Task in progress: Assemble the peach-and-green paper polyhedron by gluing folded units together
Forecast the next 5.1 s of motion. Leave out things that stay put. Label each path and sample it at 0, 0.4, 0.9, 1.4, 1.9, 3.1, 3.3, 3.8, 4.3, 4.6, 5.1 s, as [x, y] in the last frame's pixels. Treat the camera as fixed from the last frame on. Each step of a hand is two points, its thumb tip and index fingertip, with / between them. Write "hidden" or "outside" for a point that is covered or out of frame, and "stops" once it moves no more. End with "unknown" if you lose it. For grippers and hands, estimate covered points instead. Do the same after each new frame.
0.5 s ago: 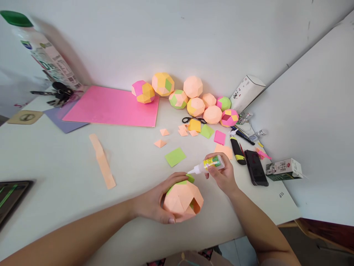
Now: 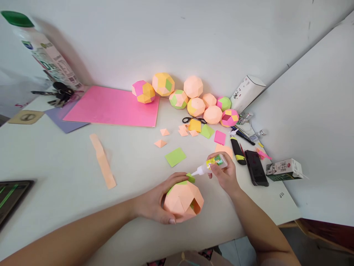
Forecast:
peach-and-green paper polyhedron: [184, 201] [184, 201] [184, 200] [181, 194] [180, 189] [181, 187] [177, 180] [179, 179] [180, 183] stops
small white glue bottle: [211, 165] [211, 165] [211, 165] [213, 155] [207, 157] [217, 156] stops
folded green paper unit: [191, 178] [191, 178] [191, 178] [191, 178] [191, 178] [209, 165] [210, 179] [199, 179] [195, 187] stops
left hand: [173, 226]/[190, 179] [173, 226]/[190, 179] [173, 226]/[189, 178] [171, 208]/[189, 174] [171, 195]/[189, 173] [177, 199]/[183, 166] [173, 189]/[177, 160] [174, 191]/[177, 159] [176, 198]/[176, 159] [178, 195]/[177, 159] [178, 190]/[175, 160]
right hand: [210, 164]/[211, 161] [209, 164]/[211, 161] [209, 164]/[210, 160] [216, 154]/[216, 152] [204, 159]/[207, 164] [208, 164]/[205, 165] [210, 178]/[207, 179] [199, 183]/[197, 183] [196, 182]/[192, 186] [196, 183]/[194, 187] [198, 181]/[196, 187]

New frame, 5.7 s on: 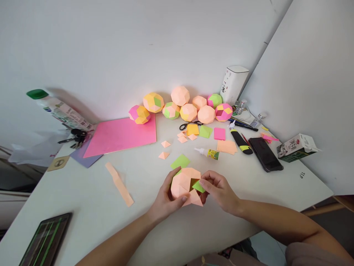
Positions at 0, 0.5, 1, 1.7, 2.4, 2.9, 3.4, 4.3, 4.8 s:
right hand: [200, 180]/[201, 185] [200, 180]/[201, 185] [200, 179]/[201, 185] [200, 180]/[201, 186] [199, 180]/[202, 187] [200, 180]/[202, 186] [199, 180]/[201, 186] [198, 184]/[200, 191] [197, 184]/[199, 193]

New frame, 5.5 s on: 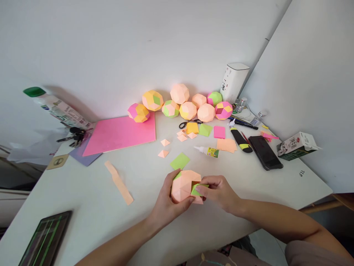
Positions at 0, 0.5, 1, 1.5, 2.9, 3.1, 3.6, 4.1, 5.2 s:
left hand: [191, 196]/[181, 170] [191, 197]/[182, 170] [191, 199]/[182, 170] [190, 200]/[182, 170] [192, 205]/[187, 177] [191, 206]/[188, 178] [191, 208]/[188, 178] [191, 209]/[188, 178] [195, 214]/[190, 178]

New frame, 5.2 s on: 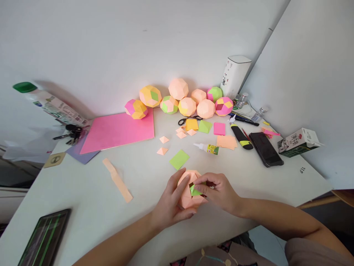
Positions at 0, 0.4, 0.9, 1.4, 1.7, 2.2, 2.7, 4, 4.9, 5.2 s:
folded green paper unit: [195, 190] [194, 187] [195, 185] [196, 189] [196, 190] [195, 187] [192, 184] [188, 183] [190, 186] [190, 186]
left hand: [194, 211]/[189, 176] [193, 204]/[186, 174] [193, 205]/[186, 174] [195, 210]/[190, 176] [196, 211]/[190, 177] [194, 207]/[188, 174] [193, 203]/[185, 174] [191, 200]/[183, 172] [192, 202]/[187, 174] [193, 203]/[187, 175]
right hand: [195, 185]/[195, 188] [195, 180]/[197, 177] [195, 182]/[197, 185] [194, 186]/[206, 191] [195, 188]/[205, 192] [194, 184]/[202, 189] [194, 181]/[197, 186] [191, 190]/[195, 194] [191, 195]/[196, 196] [191, 193]/[198, 195]

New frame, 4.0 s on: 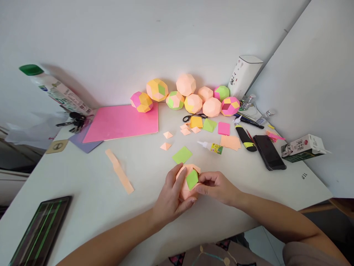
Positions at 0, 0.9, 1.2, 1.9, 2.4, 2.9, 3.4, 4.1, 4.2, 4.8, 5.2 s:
folded green paper unit: [192, 180] [194, 183] [194, 183] [195, 183] [195, 184] [196, 187] [196, 186] [197, 187] [198, 187] stops
left hand: [194, 197]/[188, 168] [195, 199]/[191, 171] [195, 200]/[191, 171] [196, 200]/[193, 173] [196, 205]/[190, 174] [197, 208]/[192, 174] [198, 208]/[192, 176] [199, 208]/[193, 177] [199, 208]/[193, 176] [201, 210]/[194, 178] [202, 211]/[196, 179]
right hand: [195, 188]/[198, 191] [195, 192]/[198, 193] [195, 190]/[201, 193] [193, 194]/[201, 194] [194, 195]/[202, 195] [196, 198]/[203, 196] [195, 192]/[202, 193] [195, 195]/[204, 195] [195, 195]/[204, 194] [195, 198]/[200, 198] [195, 198]/[202, 197]

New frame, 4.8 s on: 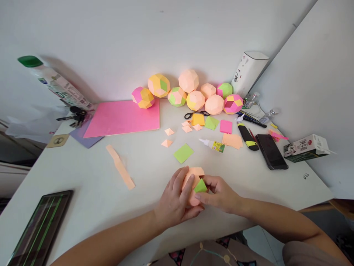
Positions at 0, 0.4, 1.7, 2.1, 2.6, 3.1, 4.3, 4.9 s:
peach-and-green paper polyhedron: [192, 187] [193, 187] [194, 187] [195, 190] [198, 192] [198, 192] [186, 175] [183, 175]
small white glue bottle: [213, 146] [213, 146] [213, 146] [213, 146] [213, 146] [213, 146] [221, 139] [189, 152]
folded green paper unit: [201, 186] [202, 186] [203, 187] [204, 194] [206, 193] [202, 190] [191, 171] [189, 172]
left hand: [203, 208]/[196, 175] [203, 209]/[198, 177] [203, 212]/[197, 177] [194, 200]/[199, 176] [204, 220]/[197, 174] [203, 216]/[196, 171] [192, 186]/[181, 157] [193, 189]/[181, 156]
right hand: [196, 196]/[202, 195] [197, 196]/[203, 195] [199, 187]/[199, 187] [203, 196]/[197, 190] [203, 196]/[200, 189] [203, 193]/[200, 182] [221, 143]/[223, 133] [190, 159]/[193, 146]

